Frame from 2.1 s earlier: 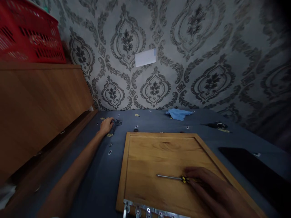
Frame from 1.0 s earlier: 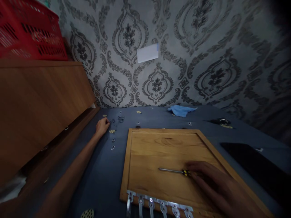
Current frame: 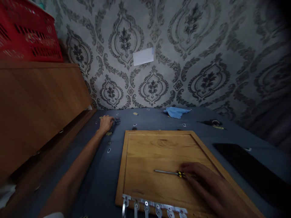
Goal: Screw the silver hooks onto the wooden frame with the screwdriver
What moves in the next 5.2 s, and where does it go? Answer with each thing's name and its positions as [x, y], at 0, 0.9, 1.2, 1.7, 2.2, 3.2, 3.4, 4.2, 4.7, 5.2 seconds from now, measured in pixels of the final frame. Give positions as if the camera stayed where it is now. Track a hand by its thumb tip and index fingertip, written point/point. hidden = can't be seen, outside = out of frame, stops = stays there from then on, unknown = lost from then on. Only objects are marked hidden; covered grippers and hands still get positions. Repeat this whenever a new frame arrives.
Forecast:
silver hook: hidden hidden hidden hidden hidden [138, 148] [154, 168] [209, 215] outside outside
left hand: [115, 122]/[113, 118] [116, 121]/[114, 118] [116, 119]/[114, 116] [119, 118]/[118, 116] [110, 119]/[108, 117] [136, 145]/[135, 143] [153, 163]/[151, 158] [154, 175]/[155, 176] outside outside
right hand: [186, 174]/[179, 170] [186, 173]/[180, 171] [186, 174]/[181, 171] [187, 173]/[181, 171] [187, 176]/[181, 170] [177, 176]/[169, 167] [167, 179]/[161, 174] outside outside outside

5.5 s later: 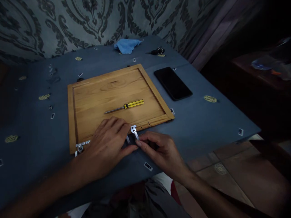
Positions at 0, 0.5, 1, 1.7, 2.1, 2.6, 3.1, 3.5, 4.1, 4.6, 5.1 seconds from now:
left hand: [134, 144]/[131, 132] [133, 138]/[130, 132] [132, 137]/[131, 132] [134, 139]/[131, 132] [134, 139]/[131, 132] [137, 140]/[131, 131] [135, 138]/[131, 131] [135, 143]/[127, 127] [135, 145]/[130, 130] [135, 140]/[130, 130] [135, 139]/[130, 132]
right hand: [136, 139]/[136, 146] [137, 138]/[138, 148] [138, 138]/[138, 149] [147, 138]/[136, 134] [149, 139]/[136, 135] [149, 141]/[135, 135] [149, 141]/[136, 136] [149, 141]/[136, 137] [148, 140]/[135, 137] [149, 139]/[135, 137] [146, 140]/[134, 137]

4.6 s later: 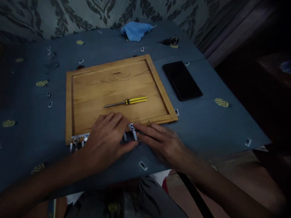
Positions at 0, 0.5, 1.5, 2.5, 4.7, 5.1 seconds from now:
silver hook: [133, 131] [133, 131] [133, 130] [135, 131] [144, 124] [143, 125]
left hand: [133, 137]/[128, 127] [132, 137]/[128, 129] [132, 137]/[128, 129] [42, 65]/[47, 70] [56, 94]/[57, 92] [57, 97]/[58, 94]
right hand: [147, 138]/[133, 134] [144, 139]/[132, 135] [145, 138]/[133, 134] [146, 137]/[133, 134] [153, 133]/[142, 129] [153, 134]/[141, 129]

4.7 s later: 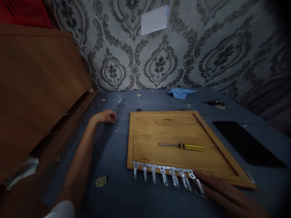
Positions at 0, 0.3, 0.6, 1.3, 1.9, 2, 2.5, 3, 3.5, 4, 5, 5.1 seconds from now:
left hand: [117, 122]/[116, 120] [117, 124]/[116, 122] [116, 124]/[115, 122] [114, 125]/[112, 124] [157, 139]/[153, 137] [186, 158]/[181, 156] [202, 172]/[200, 169] [200, 172]/[201, 168] [200, 173]/[202, 169] [198, 172]/[201, 167] [185, 159]/[186, 163] [184, 160]/[184, 164]
right hand: [213, 200]/[195, 186] [213, 200]/[194, 185] [216, 199]/[195, 185] [215, 199]/[195, 185] [215, 199]/[193, 185] [216, 200]/[193, 185] [219, 201]/[192, 184] [219, 198]/[194, 184] [217, 200]/[192, 183] [219, 200]/[191, 182] [220, 203]/[192, 185] [221, 203]/[192, 184]

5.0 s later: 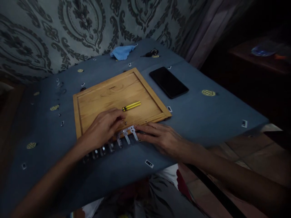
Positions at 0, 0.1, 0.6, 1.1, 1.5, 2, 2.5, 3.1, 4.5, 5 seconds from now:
left hand: [122, 120]/[125, 122] [124, 120]/[125, 124] [127, 125]/[123, 127] [125, 126]/[124, 127] [122, 125]/[124, 126] [129, 126]/[130, 127] [132, 126]/[131, 127] [132, 125]/[133, 128] unknown

